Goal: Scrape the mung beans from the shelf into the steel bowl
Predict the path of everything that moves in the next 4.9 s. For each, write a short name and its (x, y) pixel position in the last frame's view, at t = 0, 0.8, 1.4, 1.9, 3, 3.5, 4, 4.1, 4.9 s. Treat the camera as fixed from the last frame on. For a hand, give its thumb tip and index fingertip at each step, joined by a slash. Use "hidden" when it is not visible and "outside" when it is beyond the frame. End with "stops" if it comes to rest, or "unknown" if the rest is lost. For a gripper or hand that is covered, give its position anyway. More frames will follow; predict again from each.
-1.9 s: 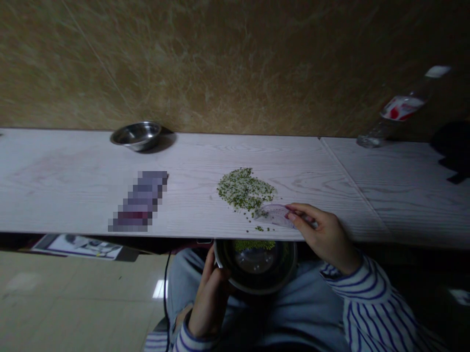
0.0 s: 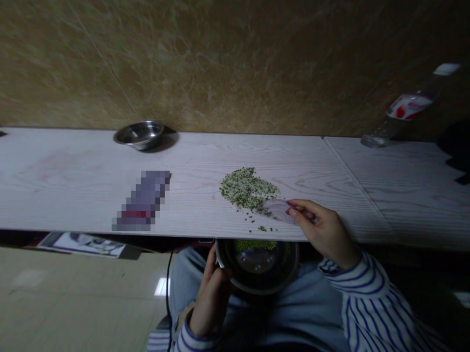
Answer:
clear plastic protractor: (278, 209) (271, 207) (281, 214) (281, 219) (286, 226) (280, 222) (259, 219) (251, 222) (250, 224)
large steel bowl: (258, 262) (254, 261) (255, 264) (263, 265) (264, 265) (256, 263) (247, 262) (244, 263) (237, 267)
left hand: (230, 265)/(222, 235) (227, 265)/(220, 236) (227, 266)/(219, 238) (235, 269)/(228, 238) (236, 267)/(229, 238) (228, 268)/(221, 237) (219, 268)/(212, 238) (215, 269)/(209, 239) (205, 275)/(201, 246)
right hand: (290, 211)/(284, 204) (285, 208)/(278, 201) (294, 215)/(289, 209) (295, 225)/(291, 216) (304, 233)/(300, 224) (294, 228)/(290, 219) (274, 223)/(269, 214) (267, 225)/(261, 217) (267, 224)/(260, 215)

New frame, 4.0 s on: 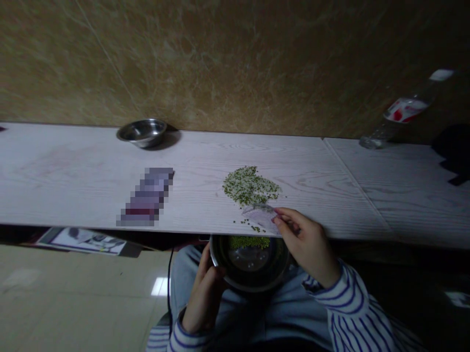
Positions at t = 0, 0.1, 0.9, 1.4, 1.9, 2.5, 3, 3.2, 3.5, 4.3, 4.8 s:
clear plastic protractor: (262, 216) (254, 219) (254, 221) (260, 205) (254, 207) (249, 226) (277, 213) (264, 199) (257, 192) (284, 164) (272, 157)
large steel bowl: (250, 258) (247, 258) (241, 263) (242, 263) (244, 263) (235, 262) (253, 269) (257, 269) (261, 266) (273, 256) (261, 257)
left hand: (224, 263)/(215, 234) (220, 264)/(212, 236) (210, 270)/(204, 242) (213, 271)/(206, 241) (214, 270)/(208, 240) (205, 271)/(199, 240) (223, 269)/(216, 240) (227, 270)/(220, 240) unknown
right hand: (278, 219)/(272, 211) (271, 222)/(265, 214) (271, 221)/(264, 212) (274, 208)/(268, 200) (267, 207)/(260, 199) (263, 223)/(254, 218) (290, 207)/(282, 204) (276, 192)/(267, 190) (267, 184)/(260, 181) (290, 167)/(294, 164) (280, 158)/(277, 153)

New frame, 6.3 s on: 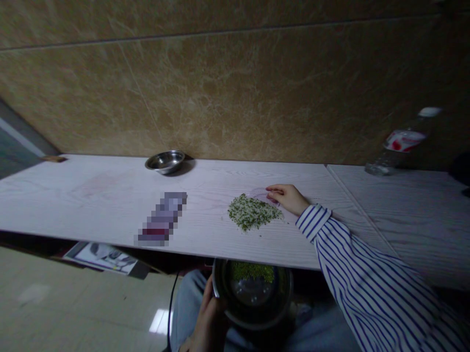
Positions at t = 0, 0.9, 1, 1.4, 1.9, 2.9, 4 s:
clear plastic protractor: (262, 196) (264, 203) (264, 204) (264, 206) (266, 210) (271, 212) (261, 230)
right hand: (268, 195)/(263, 190) (272, 202)/(265, 198) (272, 203)/(265, 199) (272, 206)/(265, 202) (274, 208)/(267, 204) (282, 210)/(274, 205) (276, 227)/(267, 222)

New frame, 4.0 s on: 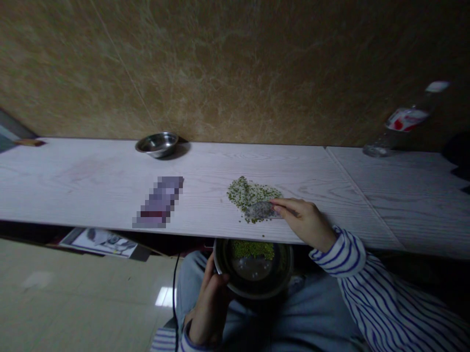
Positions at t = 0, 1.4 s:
clear plastic protractor: (262, 210) (278, 212)
right hand: (277, 207)/(268, 202) (294, 211)/(285, 206)

